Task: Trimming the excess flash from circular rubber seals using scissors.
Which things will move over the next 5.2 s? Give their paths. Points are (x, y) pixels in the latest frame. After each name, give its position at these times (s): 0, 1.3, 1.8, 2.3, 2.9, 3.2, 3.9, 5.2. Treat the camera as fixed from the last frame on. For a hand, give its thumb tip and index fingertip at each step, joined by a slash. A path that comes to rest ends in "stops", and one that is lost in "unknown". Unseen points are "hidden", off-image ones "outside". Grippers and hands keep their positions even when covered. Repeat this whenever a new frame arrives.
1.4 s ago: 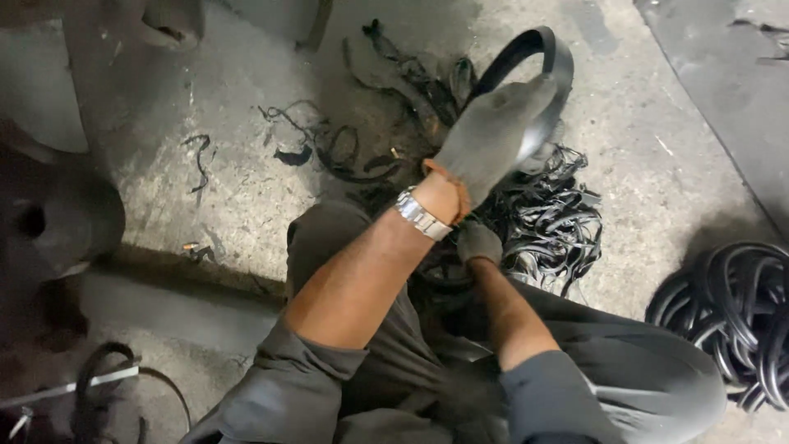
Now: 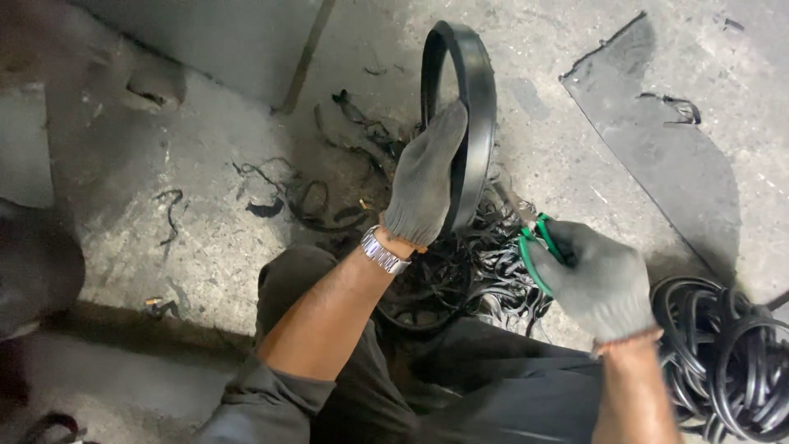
black rubber ring seal: (459, 130) (428, 157) (425, 164) (444, 169) (448, 163) (421, 158) (424, 166) (459, 165)
green-handled scissors: (529, 227) (481, 259) (470, 257) (479, 244) (512, 246) (476, 254) (468, 254) (507, 245)
left hand: (454, 122)/(467, 110) (402, 100)/(429, 114) (397, 109)/(418, 111) (427, 125)/(440, 124) (433, 118)/(451, 117) (403, 108)/(410, 94) (390, 110)/(409, 98) (474, 166)/(477, 161)
right hand: (535, 249)/(545, 232) (473, 289)/(502, 260) (455, 285)/(493, 267) (467, 272)/(493, 267) (509, 277)/(523, 256) (472, 288)/(492, 264) (457, 280)/(493, 262) (497, 275)/(521, 259)

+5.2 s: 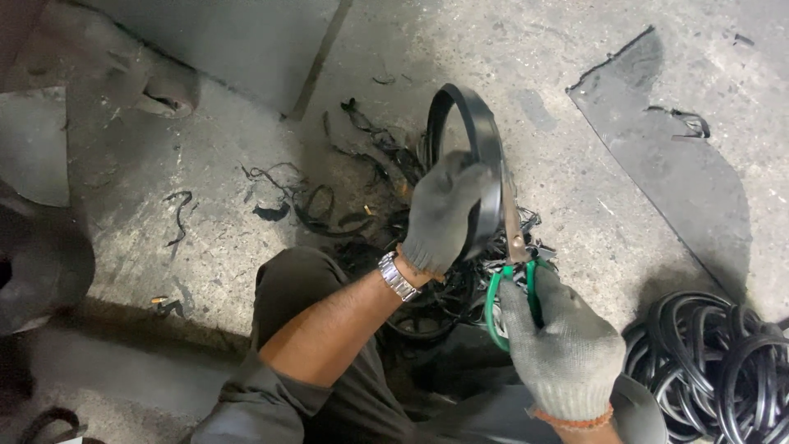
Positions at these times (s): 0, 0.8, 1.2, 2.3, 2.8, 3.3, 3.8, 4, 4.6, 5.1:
black rubber ring seal: (469, 173) (477, 202) (449, 169) (443, 161) (437, 161) (434, 162) (439, 164) (441, 161) (452, 176) (428, 150)
green-handled scissors: (517, 253) (550, 249) (513, 257) (499, 253) (499, 261) (493, 257) (493, 255) (495, 254) (503, 257) (490, 256)
left hand: (484, 174)/(486, 169) (469, 160)/(489, 163) (435, 128)/(448, 120) (457, 148)/(468, 131) (415, 133)/(424, 113) (427, 133)/(446, 125) (441, 141)/(456, 139) (447, 147)/(460, 144) (440, 146)/(458, 139) (417, 120)/(428, 108)
right hand: (506, 283)/(530, 267) (547, 275)/(568, 258) (510, 293)/(533, 272) (487, 287)/(519, 273) (495, 297)/(518, 275) (485, 295)/(510, 273) (486, 290)/(513, 268) (487, 288)/(513, 267) (499, 290)/(523, 273) (484, 290)/(505, 270)

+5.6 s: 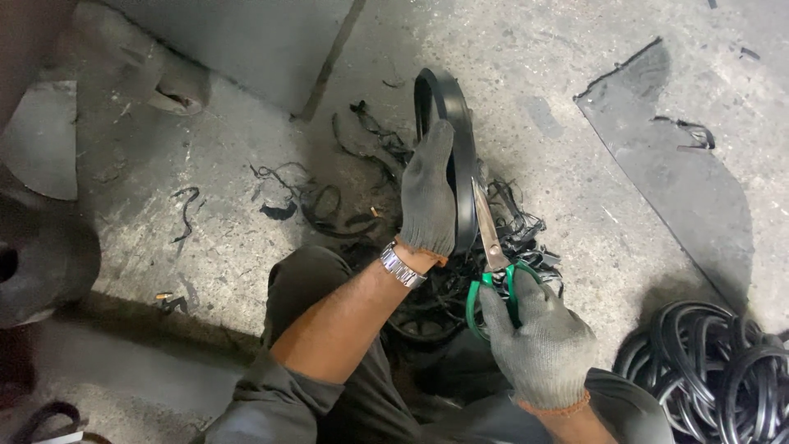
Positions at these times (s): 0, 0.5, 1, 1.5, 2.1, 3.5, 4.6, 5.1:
black rubber ring seal: (450, 160) (456, 163) (471, 179) (463, 184) (439, 169) (437, 171) (466, 173) (471, 200)
green-handled scissors: (496, 259) (502, 255) (520, 250) (580, 249) (485, 260) (482, 264) (507, 251) (556, 250)
left hand: (443, 139)/(450, 125) (460, 152)/(474, 144) (492, 185)/(490, 172) (456, 133)/(479, 145) (427, 117)/(432, 107) (419, 114)/(438, 128) (470, 170)/(479, 162) (461, 149)/(481, 153)
right hand: (485, 293)/(513, 283) (493, 289)/(518, 268) (525, 278)/(528, 268) (586, 262)/(581, 265) (481, 294)/(502, 273) (474, 300)/(505, 275) (496, 282)/(518, 263) (558, 274)/(549, 265)

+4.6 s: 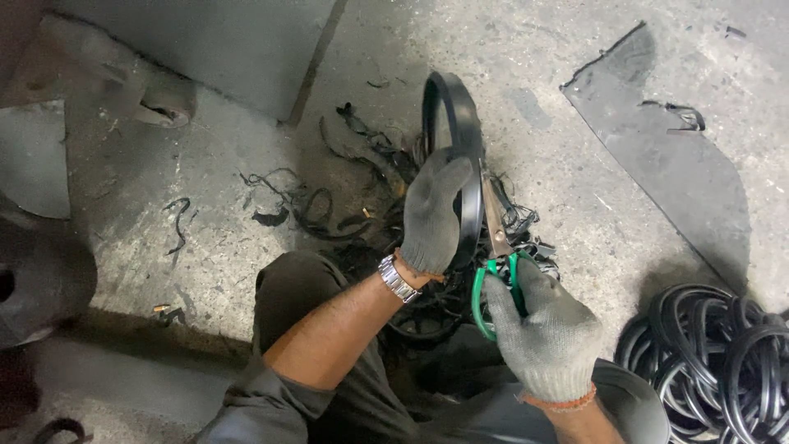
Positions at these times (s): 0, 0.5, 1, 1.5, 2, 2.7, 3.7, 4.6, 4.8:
black rubber ring seal: (456, 170) (462, 197) (428, 175) (422, 167) (431, 173) (455, 166) (452, 179) (422, 164) (429, 168)
green-handled scissors: (499, 247) (549, 244) (509, 251) (472, 256) (476, 254) (503, 251) (519, 251) (469, 262) (470, 261)
left hand: (459, 167)/(469, 159) (449, 146)/(471, 150) (411, 120)/(434, 122) (395, 117)/(427, 128) (410, 125)/(445, 133) (473, 170)/(480, 182) (451, 143)/(469, 165) (404, 115)/(425, 115) (412, 118)/(434, 116)
right hand: (489, 279)/(511, 258) (552, 267)/(544, 259) (516, 284)/(521, 268) (467, 292)/(495, 270) (466, 288)/(496, 267) (494, 283)/(512, 270) (524, 282)/(535, 263) (460, 295)/(491, 279) (462, 294)/(490, 276)

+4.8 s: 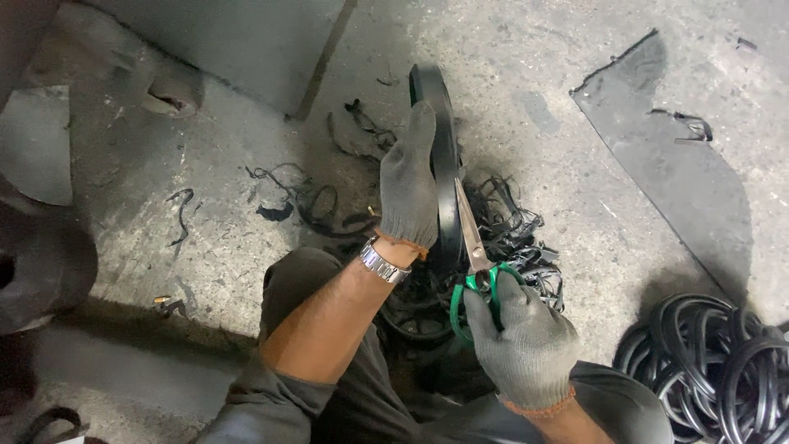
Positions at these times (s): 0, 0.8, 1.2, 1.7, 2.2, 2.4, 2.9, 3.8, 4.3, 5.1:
black rubber ring seal: (440, 166) (491, 194) (481, 215) (447, 168) (424, 168) (425, 171) (431, 168) (456, 183) (436, 170) (458, 182)
green-handled scissors: (478, 261) (544, 240) (589, 232) (500, 254) (476, 261) (475, 263) (474, 260) (505, 260) (484, 260) (524, 241)
left hand: (424, 116)/(446, 114) (506, 188)/(509, 185) (483, 174)/(496, 181) (438, 129)/(441, 120) (400, 115)/(408, 103) (397, 116)/(414, 110) (403, 112)/(428, 111) (449, 133)/(471, 132) (430, 123)/(434, 112) (470, 168)/(481, 168)
right hand: (469, 294)/(498, 277) (540, 266)/(553, 253) (581, 255)/(593, 244) (497, 291)/(515, 268) (470, 298)/(498, 273) (468, 298)/(500, 271) (464, 292)/(497, 276) (502, 293)/(519, 276) (474, 293)/(504, 274) (519, 267)/(535, 255)

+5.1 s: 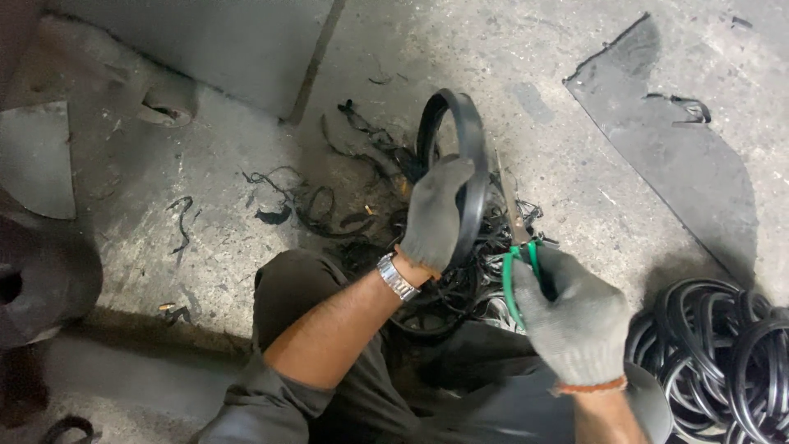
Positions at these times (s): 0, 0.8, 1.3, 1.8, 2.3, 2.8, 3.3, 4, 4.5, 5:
black rubber ring seal: (454, 180) (424, 165) (432, 165) (448, 168) (469, 185) (450, 195) (433, 167) (435, 169) (449, 183) (416, 168)
green-handled scissors: (520, 238) (481, 258) (480, 256) (494, 248) (522, 247) (505, 260) (482, 255) (476, 252) (497, 255) (469, 260)
left hand: (465, 167)/(477, 166) (418, 114)/(423, 107) (420, 120)/(423, 110) (456, 146)/(468, 145) (486, 178)/(485, 173) (436, 144)/(450, 144) (410, 122)/(439, 132) (425, 135)/(434, 120) (440, 143)/(448, 126) (395, 109)/(419, 116)
right hand: (516, 263)/(532, 252) (478, 294)/(495, 270) (469, 286)/(505, 271) (483, 282)/(509, 268) (517, 277)/(535, 265) (500, 289)/(518, 272) (479, 291)/(499, 272) (467, 281)/(495, 269) (494, 285)/(511, 268) (464, 295)/(482, 273)

